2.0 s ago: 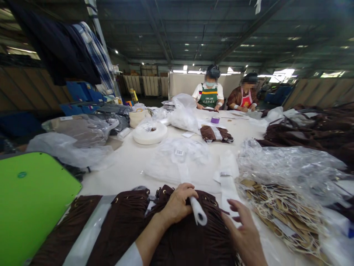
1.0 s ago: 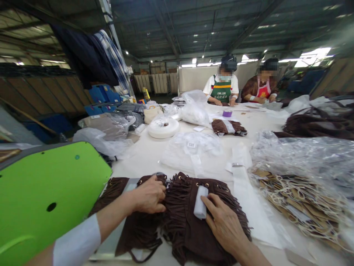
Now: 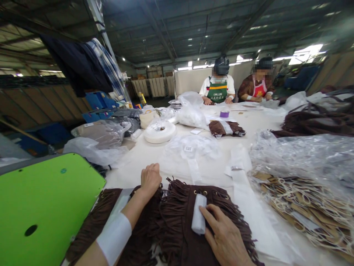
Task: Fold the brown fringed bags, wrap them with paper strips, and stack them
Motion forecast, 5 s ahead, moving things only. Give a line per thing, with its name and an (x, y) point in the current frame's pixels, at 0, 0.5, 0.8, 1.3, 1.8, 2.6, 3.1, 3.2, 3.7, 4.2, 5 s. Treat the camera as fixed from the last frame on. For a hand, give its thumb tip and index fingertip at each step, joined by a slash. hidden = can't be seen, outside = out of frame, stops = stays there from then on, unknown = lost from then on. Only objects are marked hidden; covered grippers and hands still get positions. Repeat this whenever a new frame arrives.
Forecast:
brown fringed bag: (199, 224) (199, 224) (199, 224) (199, 224) (203, 228) (201, 230) (199, 232) (200, 234) (201, 239) (195, 241) (195, 240)
small white paper-wrapped roll: (200, 214) (200, 214) (200, 214) (200, 214) (200, 213) (200, 204) (198, 210) (198, 209) (201, 212) (198, 216) (200, 211)
left hand: (160, 173)/(164, 171) (171, 181)/(172, 183) (183, 255)/(187, 224) (144, 230)/(143, 228) (166, 248)/(169, 250) outside/(204, 219) outside/(202, 230) outside/(203, 231) outside/(205, 234) outside/(196, 240) (160, 245)/(166, 237)
right hand: (211, 225)/(200, 207) (210, 225)/(201, 208) (209, 225)/(200, 208) (209, 225)/(201, 209) (208, 225)/(200, 209) (203, 222)/(198, 212) outside outside outside unknown

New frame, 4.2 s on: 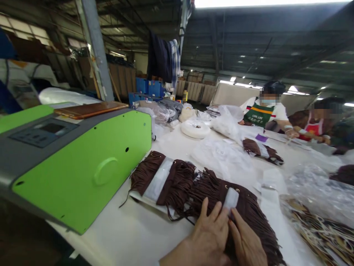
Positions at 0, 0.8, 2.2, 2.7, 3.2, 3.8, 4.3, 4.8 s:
translucent white paper strip: hidden hidden (230, 175) (242, 169) (239, 192) (259, 167) (270, 161) (241, 219)
left hand: (239, 257)/(230, 213) (201, 202)/(204, 200) unknown

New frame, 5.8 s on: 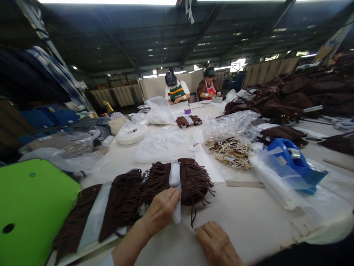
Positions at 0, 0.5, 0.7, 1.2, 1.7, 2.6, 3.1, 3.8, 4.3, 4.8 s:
brown fringed bag: (176, 183) (176, 172) (177, 179) (174, 185) (171, 183) (176, 180) (180, 183) (185, 188) stops
translucent white paper strip: (175, 188) (181, 213) (179, 208) (173, 183) (168, 158) (176, 171) (183, 165) (182, 155) (180, 175) (180, 185)
left hand: (172, 202)/(182, 193) (165, 180)/(174, 173) (168, 196)/(179, 189) (164, 201)/(174, 192) (155, 153)/(160, 147) (181, 187)/(182, 178) unknown

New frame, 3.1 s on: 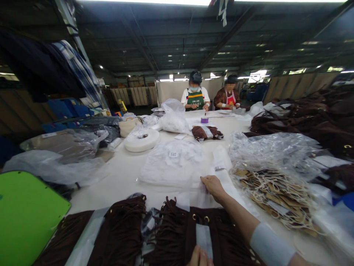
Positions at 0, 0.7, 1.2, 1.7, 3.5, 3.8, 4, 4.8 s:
translucent white paper strip: (197, 192) (199, 182) (202, 230) (203, 251) hidden outside outside outside
right hand: (198, 179)/(199, 179) (202, 168)/(201, 175) outside/(191, 244) outside unknown

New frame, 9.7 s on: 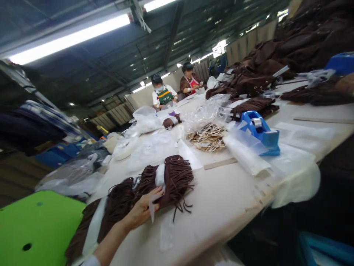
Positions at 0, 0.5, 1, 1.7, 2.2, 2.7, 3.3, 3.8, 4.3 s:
brown fringed bag: (164, 183) (158, 185) (158, 184) (153, 183) (154, 183) stops
translucent white paper strip: (158, 188) (157, 187) (158, 182) (153, 185) (155, 184) (158, 185) (159, 192) (159, 197) (160, 201)
white rectangular foam sheet: hidden hidden (147, 235) (170, 202) (152, 205) (160, 200) (162, 203) stops
left hand: (156, 204)/(163, 192) (146, 213)/(162, 194) (153, 193)/(157, 196) (149, 196)/(150, 200) (151, 195)/(154, 198) (152, 203)/(162, 193) (153, 206)/(160, 193) (151, 207)/(159, 193) (162, 209)/(163, 194)

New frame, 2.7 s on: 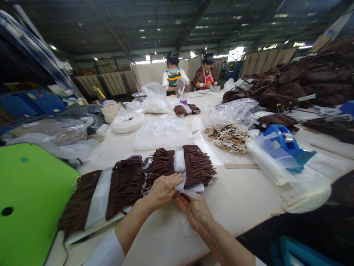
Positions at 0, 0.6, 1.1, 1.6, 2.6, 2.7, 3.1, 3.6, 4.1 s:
translucent white paper strip: (180, 172) (181, 180) (184, 185) (183, 188) (183, 189) (184, 190) (182, 187) (180, 179) (181, 172)
left hand: (175, 189)/(185, 181) (175, 192)/(184, 181) (172, 193)/(185, 181) (184, 197)/(188, 183) (182, 192)/(188, 183) (182, 192)/(188, 184) (182, 192)/(187, 187) (183, 204)/(187, 189) (177, 186)/(178, 180)
right hand: (181, 189)/(181, 188) (197, 213)/(195, 197) (187, 212)/(194, 224) (192, 223)/(194, 232) (195, 231)/(190, 237) (196, 232)/(190, 240) (193, 227)/(189, 235) (190, 193)/(184, 200) (185, 172)/(185, 178)

